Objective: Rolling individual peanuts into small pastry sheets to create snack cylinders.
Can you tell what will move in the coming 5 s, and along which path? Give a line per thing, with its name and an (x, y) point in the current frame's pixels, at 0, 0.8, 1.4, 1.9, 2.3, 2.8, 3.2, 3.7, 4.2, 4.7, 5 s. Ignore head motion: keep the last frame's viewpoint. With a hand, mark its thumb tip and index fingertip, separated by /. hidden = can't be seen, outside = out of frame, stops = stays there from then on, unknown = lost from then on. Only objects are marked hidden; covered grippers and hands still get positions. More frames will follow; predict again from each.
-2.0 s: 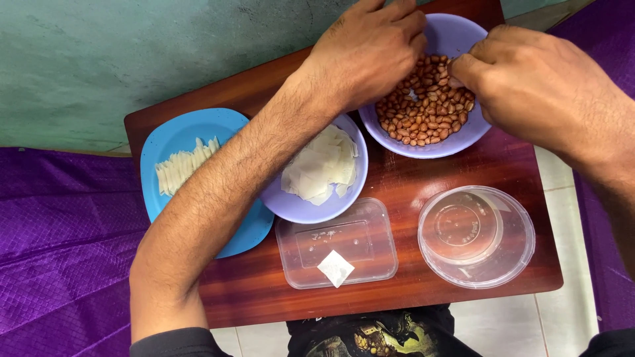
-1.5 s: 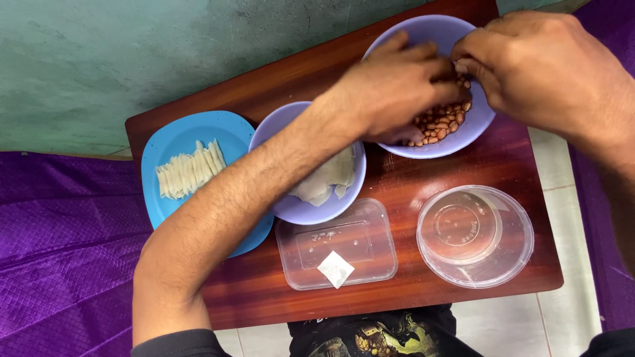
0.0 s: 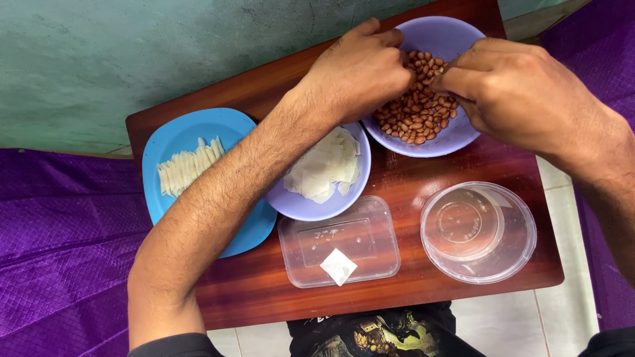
small white pastry sheet: (338, 266) (338, 266) (338, 266) (338, 266) (324, 246) (331, 233) (332, 229) stops
left hand: (383, 77)/(380, 85) (387, 89)/(383, 94) (349, 181)/(329, 195) (328, 305)/(326, 293) (319, 282)/(317, 270) (321, 268)/(321, 251) (318, 259)/(320, 252) (316, 257)/(319, 250) stops
right hand: (470, 89)/(444, 86) (458, 82)/(446, 84) (489, 142)/(490, 120) (361, 339)/(348, 332) (336, 270)/(330, 271) (333, 258)/(328, 259) (332, 253)/(329, 255) (330, 254)/(328, 254) (332, 252)/(328, 252) (335, 246)/(332, 247) (330, 251)/(326, 249)

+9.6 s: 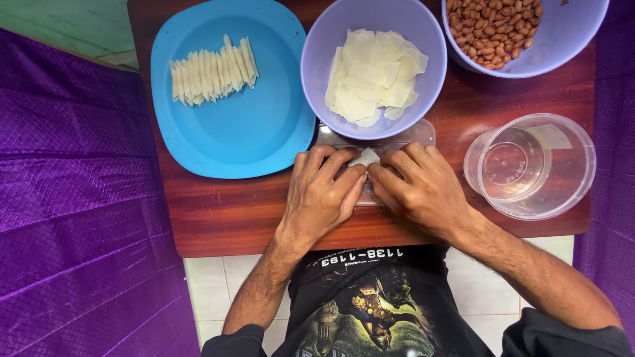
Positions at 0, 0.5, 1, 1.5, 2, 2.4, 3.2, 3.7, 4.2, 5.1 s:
small white pastry sheet: (367, 158) (368, 157) (369, 155) (369, 154) (369, 151) (368, 150) (368, 148) (369, 151) (368, 166) (370, 194)
left hand: (363, 174)/(363, 172) (364, 173)/(362, 173) (364, 171)/(365, 168) (362, 169)/(363, 166) (363, 165)/(364, 163) (364, 162)/(364, 161) (362, 159)/(361, 161) (360, 156)/(357, 162) (365, 193)/(362, 188) (362, 223)/(363, 205)
right hand: (372, 175)/(373, 168) (374, 171)/(375, 170) (373, 170)/(373, 164) (376, 167)/(376, 167) (377, 161)/(377, 161) (381, 159)/(377, 158) (378, 154)/(377, 154) (375, 153)/(375, 152) (374, 167)/(377, 165) (367, 202)/(378, 194)

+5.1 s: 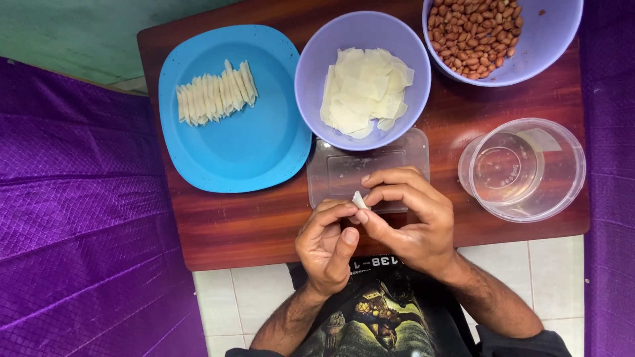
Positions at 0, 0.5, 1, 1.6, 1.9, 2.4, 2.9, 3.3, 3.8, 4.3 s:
small white pastry sheet: (359, 201) (357, 208) (352, 215) (354, 208) (348, 207) (351, 207) (355, 207) (367, 216) (369, 222) (370, 220)
left hand: (352, 229)/(354, 212) (354, 223)/(353, 205) (357, 223)/(356, 207) (351, 213)/(356, 204) (346, 213)/(350, 202) (349, 212)/(355, 201) (352, 213)/(361, 201) (364, 220)/(373, 210) (367, 224)/(373, 216) (367, 224)/(374, 215)
right hand: (356, 209)/(366, 201) (357, 212)/(368, 205) (360, 216)/(363, 210) (398, 223)/(410, 213) (463, 195)/(512, 187) (447, 193)/(502, 182) (481, 207)/(517, 209) (387, 269)/(414, 256) (377, 257)/(405, 245) (371, 245)/(386, 206)

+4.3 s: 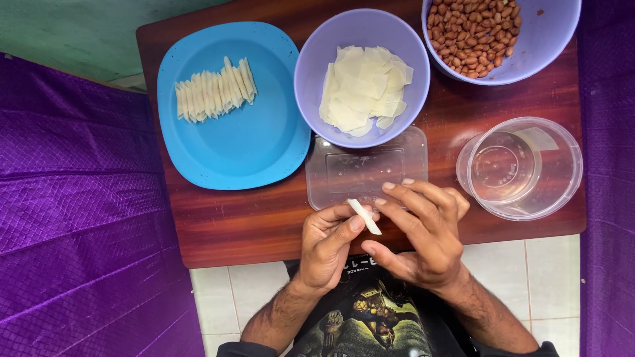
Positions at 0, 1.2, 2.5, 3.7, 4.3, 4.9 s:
small white pastry sheet: (364, 217) (358, 215) (279, 199) (248, 69) (244, 74) (240, 81)
bunch of pastry sheets: (364, 89) (364, 89) (364, 89) (364, 89) (364, 89) (380, 90)
left hand: (362, 221)/(369, 212) (358, 221)/(359, 211) (277, 205)/(277, 192) (254, 70)/(254, 67) (260, 70)/(253, 64) (353, 125)/(384, 55)
right hand: (365, 241)/(379, 203) (359, 260)/(374, 212) (367, 234)/(382, 206) (384, 230)/(392, 213) (427, 205)/(424, 195) (404, 70)/(400, 59)

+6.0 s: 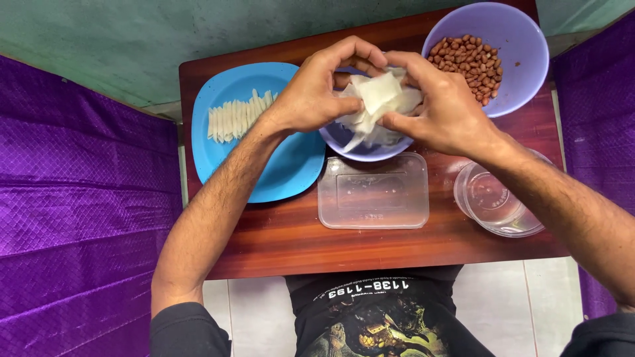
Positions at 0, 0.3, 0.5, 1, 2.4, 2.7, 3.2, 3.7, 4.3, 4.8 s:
bunch of pastry sheets: (377, 102) (377, 101) (386, 88) (407, 78) (397, 91) (389, 110) (375, 136) stops
left hand: (358, 105)/(382, 66) (357, 113)/(377, 81) (364, 139)/(369, 101) (355, 123)/(359, 122) (353, 114)/(357, 98) (342, 108)/(342, 103) (362, 109)/(358, 107) (359, 115)/(357, 108) (379, 124)/(384, 81) (376, 124)/(379, 80)
right hand: (382, 121)/(381, 58) (380, 109)/(377, 66) (386, 94)/(384, 54) (411, 77)/(401, 66) (406, 88)/(392, 55) (407, 92)/(392, 75) (385, 115)/(379, 85) (386, 97)/(384, 92) (389, 110)/(381, 84) (392, 108)/(387, 79)

